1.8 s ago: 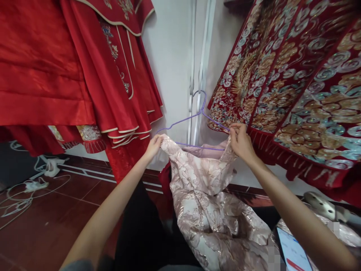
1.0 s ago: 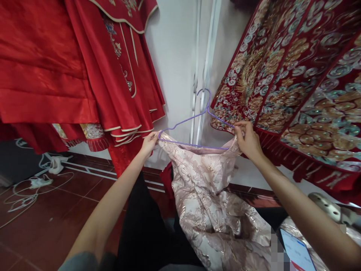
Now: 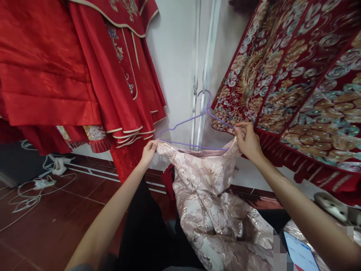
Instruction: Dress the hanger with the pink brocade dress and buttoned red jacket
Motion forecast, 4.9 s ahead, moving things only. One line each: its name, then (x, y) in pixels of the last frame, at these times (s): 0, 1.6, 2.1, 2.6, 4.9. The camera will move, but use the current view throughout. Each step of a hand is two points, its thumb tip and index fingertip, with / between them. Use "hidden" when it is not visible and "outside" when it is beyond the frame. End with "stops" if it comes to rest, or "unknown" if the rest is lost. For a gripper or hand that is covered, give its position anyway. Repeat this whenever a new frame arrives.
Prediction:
pink brocade dress: (206, 199) (207, 222) stops
red buttoned jacket: (168, 181) hidden (168, 182) (167, 182) (209, 141)

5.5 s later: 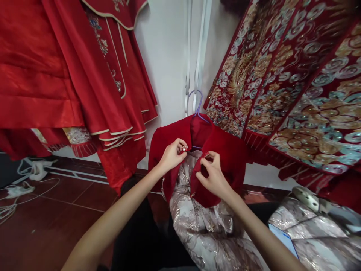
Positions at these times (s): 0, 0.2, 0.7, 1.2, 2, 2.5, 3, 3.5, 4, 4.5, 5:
red buttoned jacket: (200, 147) (197, 150) (187, 149) (190, 144) (197, 147) (198, 152) (199, 155) (197, 153) (195, 156) stops
left hand: (185, 154)/(187, 147) (188, 151)/(189, 146) (183, 147)/(179, 142) (184, 146)/(185, 144) (192, 148)/(192, 147) (192, 150)/(192, 153) (187, 148)/(195, 152) (192, 171)/(194, 168) (170, 162)/(169, 157) stops
right hand: (200, 173)/(200, 170) (201, 163)/(201, 161) (190, 155)/(189, 154) (191, 153)/(189, 149) (198, 146)/(196, 142) (196, 148)/(195, 132) (192, 174)/(200, 149) (196, 179)/(201, 173) (177, 164)/(176, 160) (176, 159)/(173, 156) (175, 157)/(172, 156)

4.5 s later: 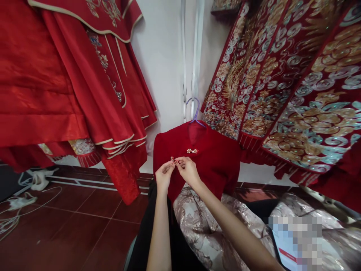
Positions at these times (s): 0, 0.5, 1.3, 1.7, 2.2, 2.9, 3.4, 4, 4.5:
left hand: (174, 165)/(173, 161) (173, 166)/(173, 163) (174, 183)/(171, 183) (178, 189)/(180, 185) (180, 189)/(179, 183) (182, 187)/(181, 184) (182, 186)/(182, 185) (180, 191)/(180, 189) (184, 191)/(181, 188)
right hand: (178, 164)/(176, 160) (177, 162)/(174, 161) (188, 189)/(188, 184) (186, 195)/(186, 191) (182, 183)/(183, 183) (184, 183)/(184, 183) (185, 182)/(186, 182) (183, 189)/(183, 187) (187, 187)/(184, 183)

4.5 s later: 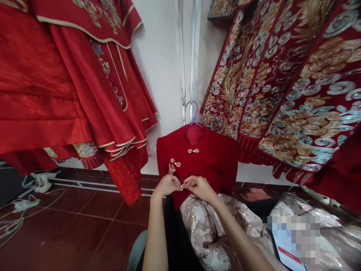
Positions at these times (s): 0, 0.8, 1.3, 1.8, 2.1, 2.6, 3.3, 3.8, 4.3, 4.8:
red buttoned jacket: (196, 161) (198, 162) (197, 165) (198, 164) (198, 163) (202, 164) (199, 163) (200, 165) (198, 165) (202, 168)
left hand: (184, 192)/(181, 188) (186, 183)/(182, 181) (180, 170)/(181, 171) (177, 163)/(179, 163) (181, 163)/(180, 163) (196, 154)/(196, 150) (178, 183)/(178, 190) (161, 164)/(161, 161) (169, 181)/(169, 175) (198, 153)/(198, 151)
right hand: (187, 187)/(184, 184) (188, 185)/(187, 181) (205, 194)/(205, 189) (215, 193)/(209, 188) (213, 195)/(207, 190) (222, 193)/(216, 187) (217, 195)/(210, 189) (215, 196)/(210, 191) (208, 200)/(204, 195) (213, 197)/(208, 192)

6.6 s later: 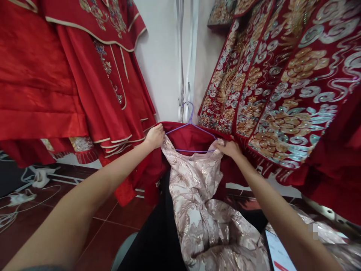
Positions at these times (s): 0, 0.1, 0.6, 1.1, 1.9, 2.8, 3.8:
red buttoned jacket: (191, 141) (192, 141) (157, 179) stops
left hand: (164, 138)/(166, 139) (163, 138)/(164, 139) (165, 137)/(166, 140) (154, 151)/(154, 154) (168, 144)/(170, 144) (154, 146)/(155, 148) (164, 138)/(163, 134)
right hand: (215, 144)/(221, 146) (215, 146)/(219, 149) (220, 141)/(221, 141) (234, 149)/(235, 151) (241, 163)/(242, 163) (215, 137)/(215, 138) (216, 137)/(217, 138)

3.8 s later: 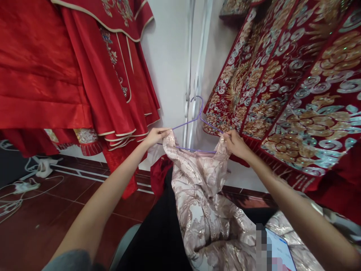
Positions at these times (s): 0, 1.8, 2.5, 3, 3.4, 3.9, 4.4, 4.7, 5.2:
pink brocade dress: (203, 203) (200, 215) stops
red buttoned jacket: (160, 175) (162, 169) (196, 142) (199, 144) (195, 150) (193, 157) stops
left hand: (170, 134)/(169, 130) (168, 146)/(167, 147) (157, 126)/(156, 124) (168, 137)/(165, 136) (197, 152)/(195, 151) (186, 156)/(186, 150) (185, 155)/(187, 151) (187, 157)/(189, 152) (190, 156)/(191, 155)

